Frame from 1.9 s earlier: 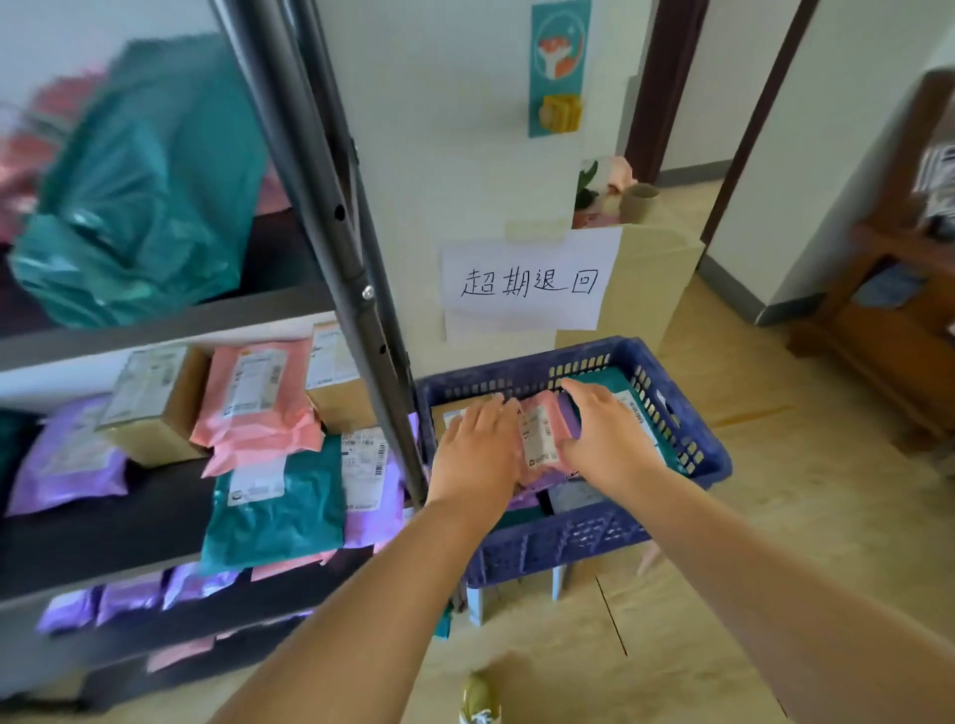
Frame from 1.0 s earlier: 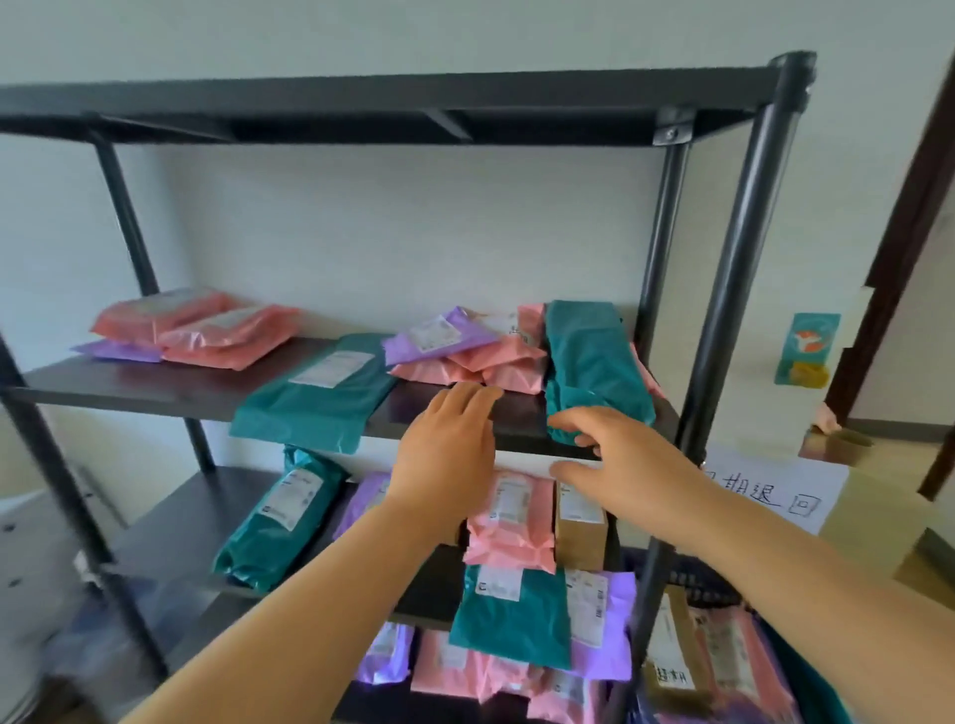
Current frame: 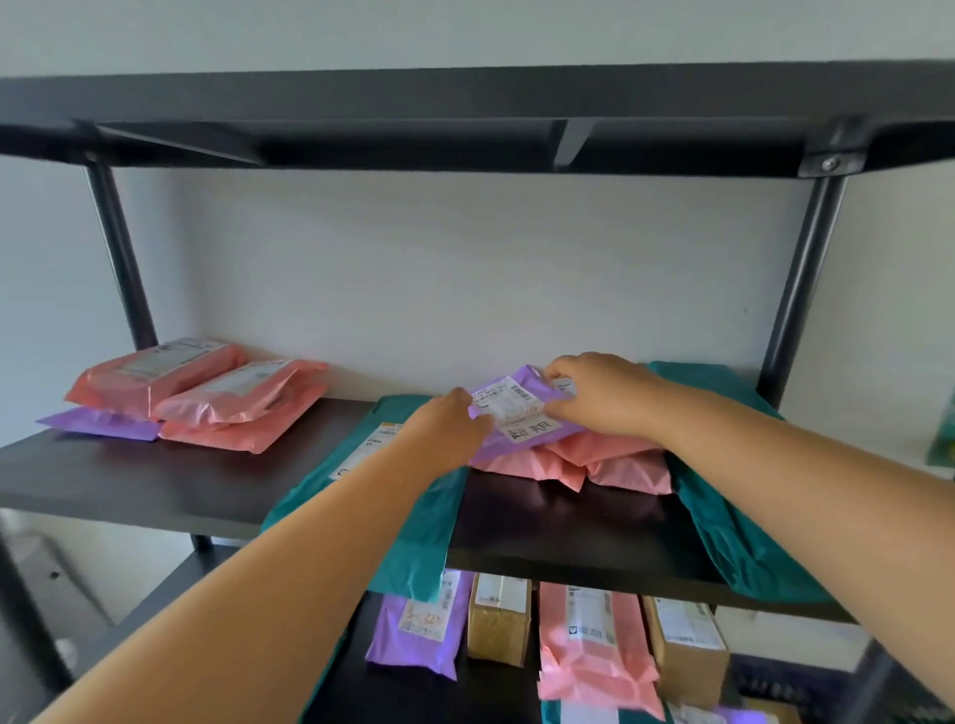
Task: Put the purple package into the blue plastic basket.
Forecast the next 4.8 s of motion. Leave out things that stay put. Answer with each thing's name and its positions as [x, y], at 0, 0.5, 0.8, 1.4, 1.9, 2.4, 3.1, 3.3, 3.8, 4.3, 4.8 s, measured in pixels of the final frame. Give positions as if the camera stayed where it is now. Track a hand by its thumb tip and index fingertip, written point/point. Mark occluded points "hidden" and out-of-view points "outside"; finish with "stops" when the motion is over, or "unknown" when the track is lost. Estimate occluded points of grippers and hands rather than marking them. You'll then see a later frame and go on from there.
purple package with handwritten tag: [518, 411] [509, 413] [506, 405] [528, 350] [531, 355] [523, 353] [552, 355] [608, 383] [938, 553] outside outside
left hand: [483, 415]/[469, 403] [479, 415]/[466, 409] [472, 407]/[469, 364] [478, 351]/[462, 339] [489, 361]/[489, 363] [474, 350]/[479, 360] [493, 365]/[506, 360] [542, 394]/[556, 387] [853, 601]/[862, 582] outside outside
right hand: [546, 404]/[547, 375] [535, 417]/[544, 404] [524, 418]/[542, 396] [544, 379]/[557, 357] [552, 387]/[556, 375] [542, 386]/[551, 373] [573, 400]/[576, 384] [623, 437]/[629, 420] outside outside outside

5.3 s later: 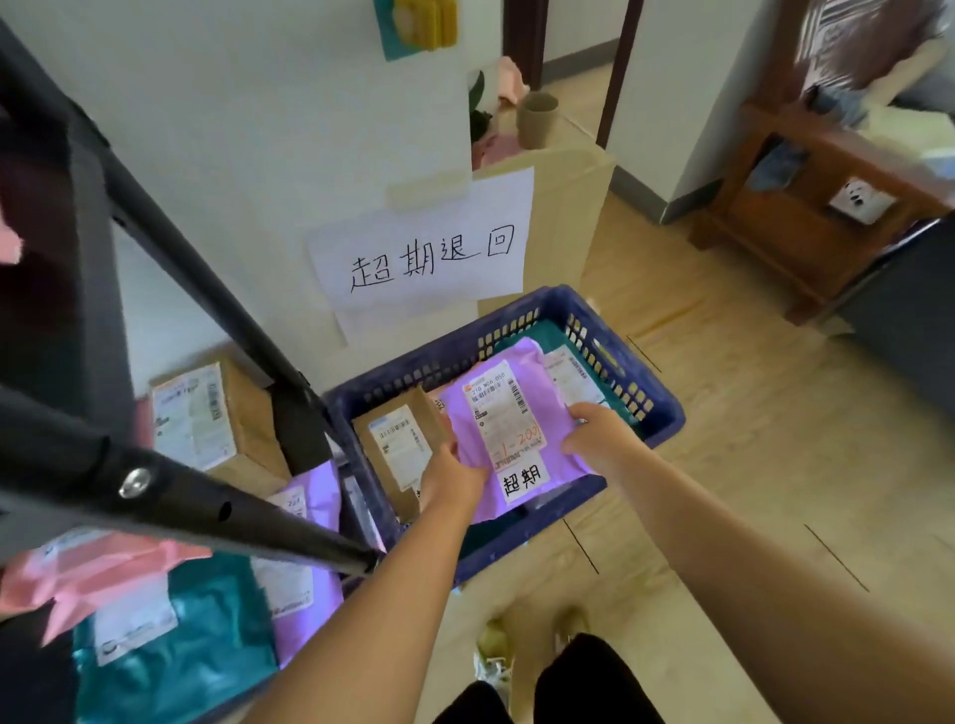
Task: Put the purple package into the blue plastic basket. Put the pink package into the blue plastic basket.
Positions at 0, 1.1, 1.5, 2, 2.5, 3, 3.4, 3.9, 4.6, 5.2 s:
purple package with handwritten tag: [510, 427] [485, 408] stops
left hand: [487, 465]/[459, 441] [467, 456]/[448, 423] [465, 453]/[443, 419] [468, 457]/[455, 425] [469, 471]/[467, 438] [426, 575]/[412, 534] outside unknown
right hand: [581, 449]/[558, 429] [536, 412]/[525, 411] [523, 414]/[521, 400] [525, 417]/[528, 393] [529, 442]/[529, 405] [512, 571]/[495, 501] outside unknown

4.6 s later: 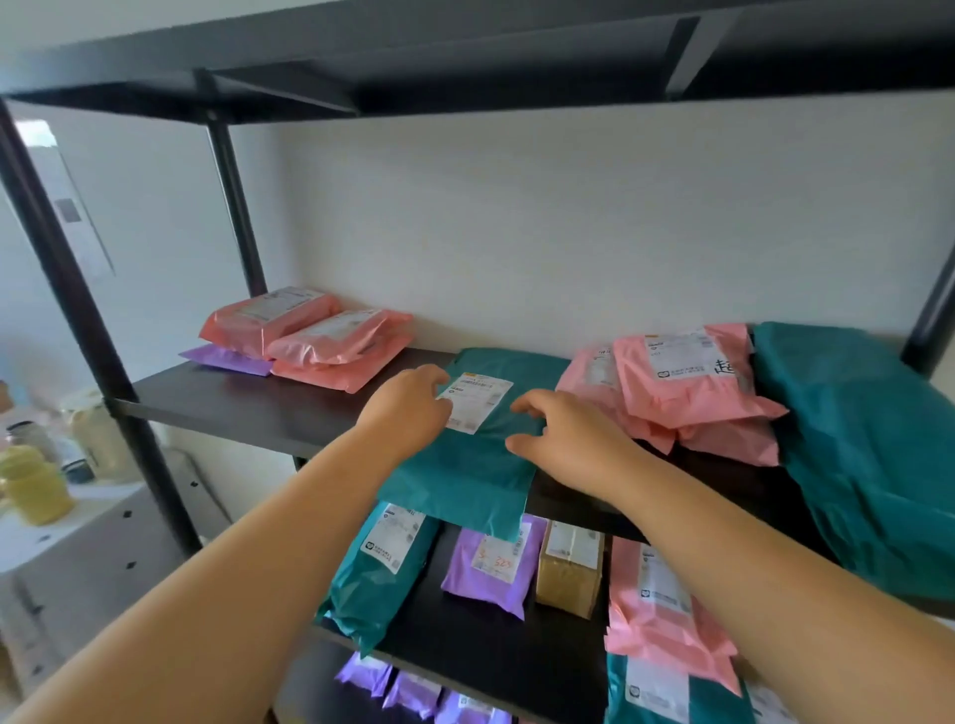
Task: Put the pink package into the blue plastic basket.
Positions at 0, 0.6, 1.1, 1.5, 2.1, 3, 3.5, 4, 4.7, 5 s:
flat green package: [475, 433] [479, 435] [475, 418] [479, 370] [471, 360] [413, 413] [406, 421] [374, 406] stops
left hand: [443, 399]/[444, 372] [449, 395]/[429, 402] [435, 385]/[444, 384] [420, 361]/[434, 350] [414, 342]/[424, 333] [375, 377]/[391, 377] [411, 363]/[429, 347] [586, 356]/[596, 330] [626, 388]/[632, 383] [619, 366]/[610, 354]
right hand: [506, 436]/[511, 399] [499, 438]/[502, 416] [478, 421]/[494, 390] [488, 375]/[522, 344] [486, 361]/[502, 334] [425, 390]/[446, 388] [453, 361]/[472, 353] [667, 331]/[679, 325] [721, 380]/[719, 383] [725, 388]/[722, 374]

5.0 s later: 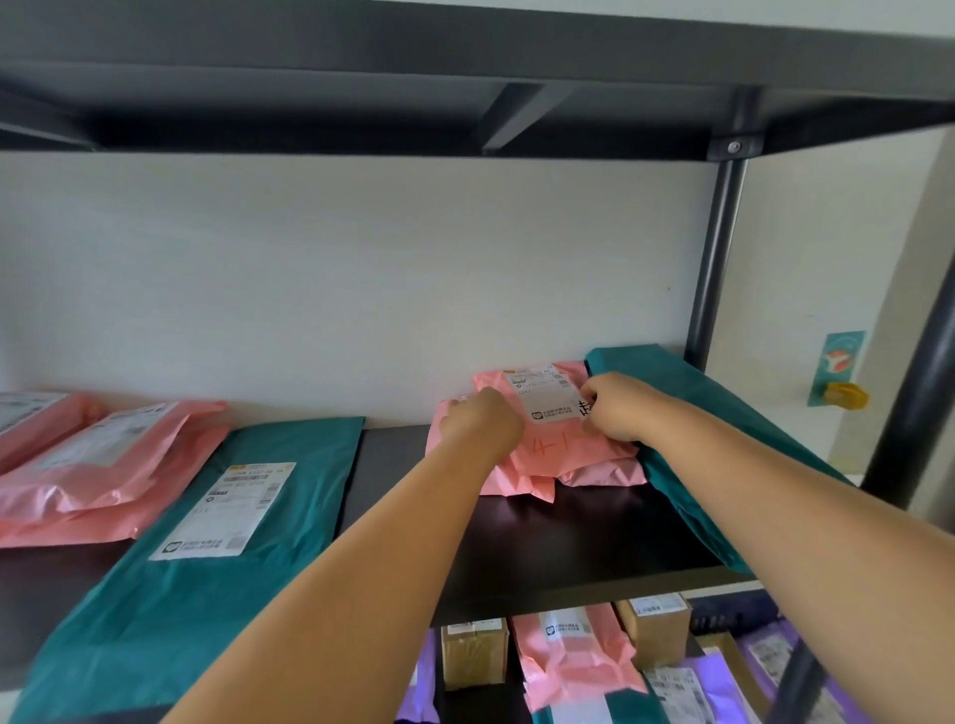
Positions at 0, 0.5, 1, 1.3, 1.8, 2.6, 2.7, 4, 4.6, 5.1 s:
pink package with handwritten tag: [549, 415] [548, 385] [484, 352] [449, 369] [426, 368] [595, 447] [666, 474] outside [893, 696] [814, 661]
left hand: [494, 416]/[478, 403] [501, 391]/[523, 353] [425, 365]/[411, 334] [416, 358]/[416, 364] [386, 363]/[392, 359] [547, 449]/[558, 420] [617, 479]/[628, 445] outside [885, 715]/[849, 705] [809, 694]/[792, 669]
right hand: [592, 418]/[583, 404] [575, 384]/[582, 360] [526, 361]/[528, 340] [498, 378]/[496, 347] [493, 378]/[486, 350] [670, 497]/[662, 468] [748, 527]/[740, 498] outside [944, 715]/[941, 678] [853, 677]/[820, 626]

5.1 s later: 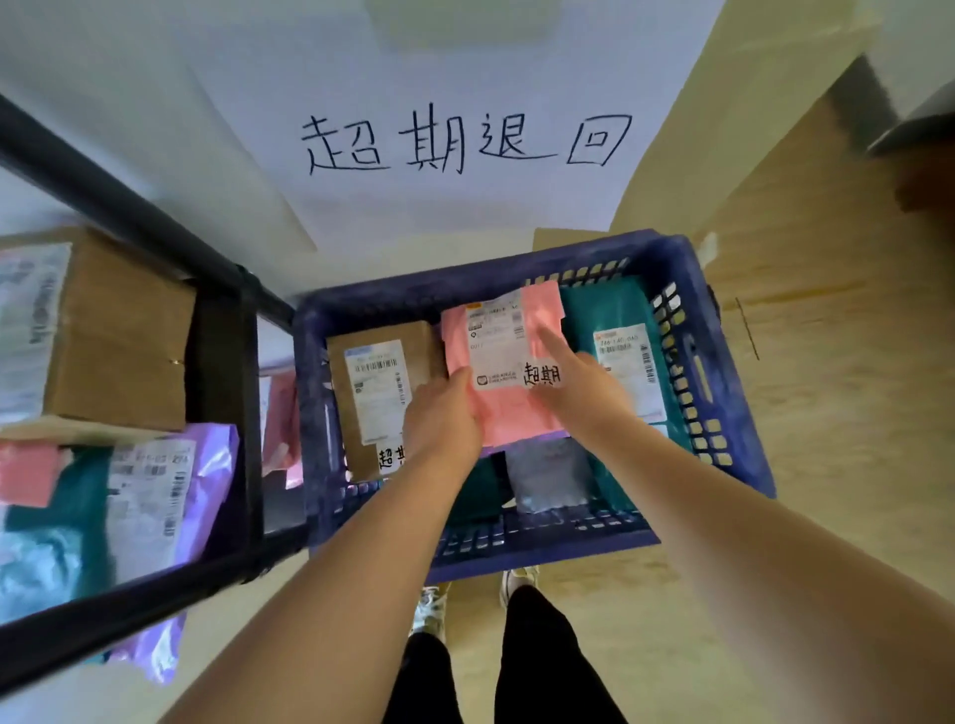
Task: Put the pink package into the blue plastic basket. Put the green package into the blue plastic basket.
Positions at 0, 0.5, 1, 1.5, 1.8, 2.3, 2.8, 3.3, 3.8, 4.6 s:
left hand: [461, 411]/[469, 374] [458, 417]/[466, 367] [449, 449]/[457, 385] [389, 569]/[407, 489] [233, 705]/[282, 601] unknown
right hand: [540, 387]/[538, 320] [526, 390]/[520, 337] [534, 404]/[540, 348] [473, 571]/[488, 517] outside/[389, 636] unknown

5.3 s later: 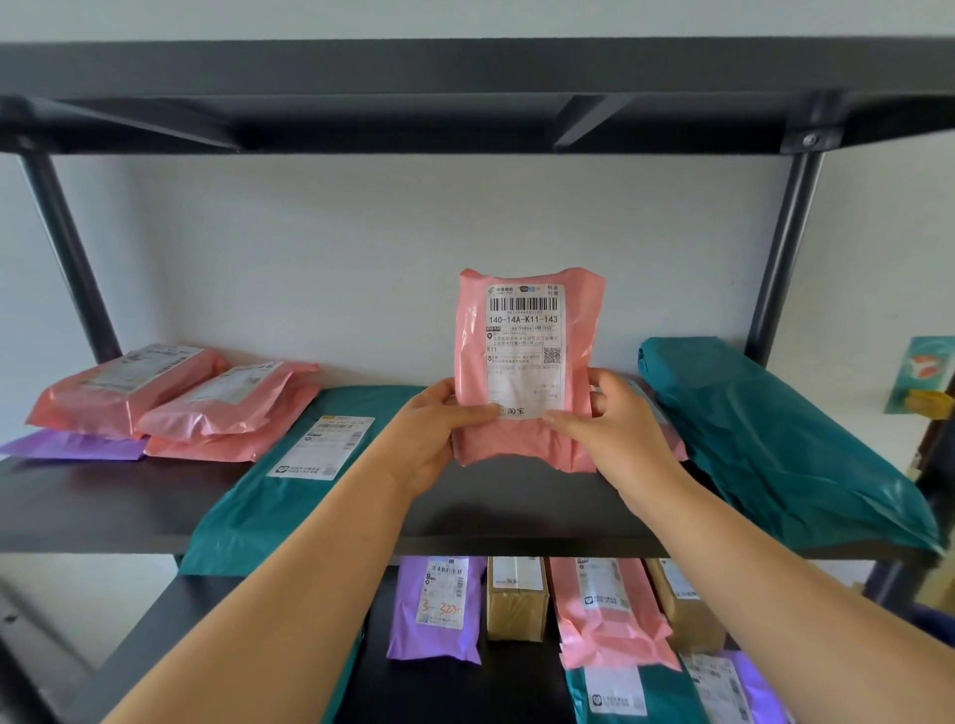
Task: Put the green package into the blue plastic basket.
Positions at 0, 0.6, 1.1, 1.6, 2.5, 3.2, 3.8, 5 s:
small pink package: [525, 369] [478, 406] [458, 416] [440, 415] stops
small narrow pink package: [661, 422] [661, 422] [661, 422] [601, 409] [605, 405] [586, 358] [572, 360] [543, 413]
left hand: [498, 413]/[492, 388] [448, 391]/[430, 385] [431, 404]/[412, 412] [526, 373]/[527, 367] [604, 408]/[596, 410] [565, 385]/[552, 365] [559, 382]/[554, 371] [494, 394]/[507, 379]
right hand: [539, 411]/[564, 373] [496, 423]/[501, 389] [480, 424]/[486, 399] [610, 391]/[611, 372] [635, 421]/[637, 404] [600, 401]/[599, 372] [589, 405]/[591, 374] [568, 384]/[581, 389]

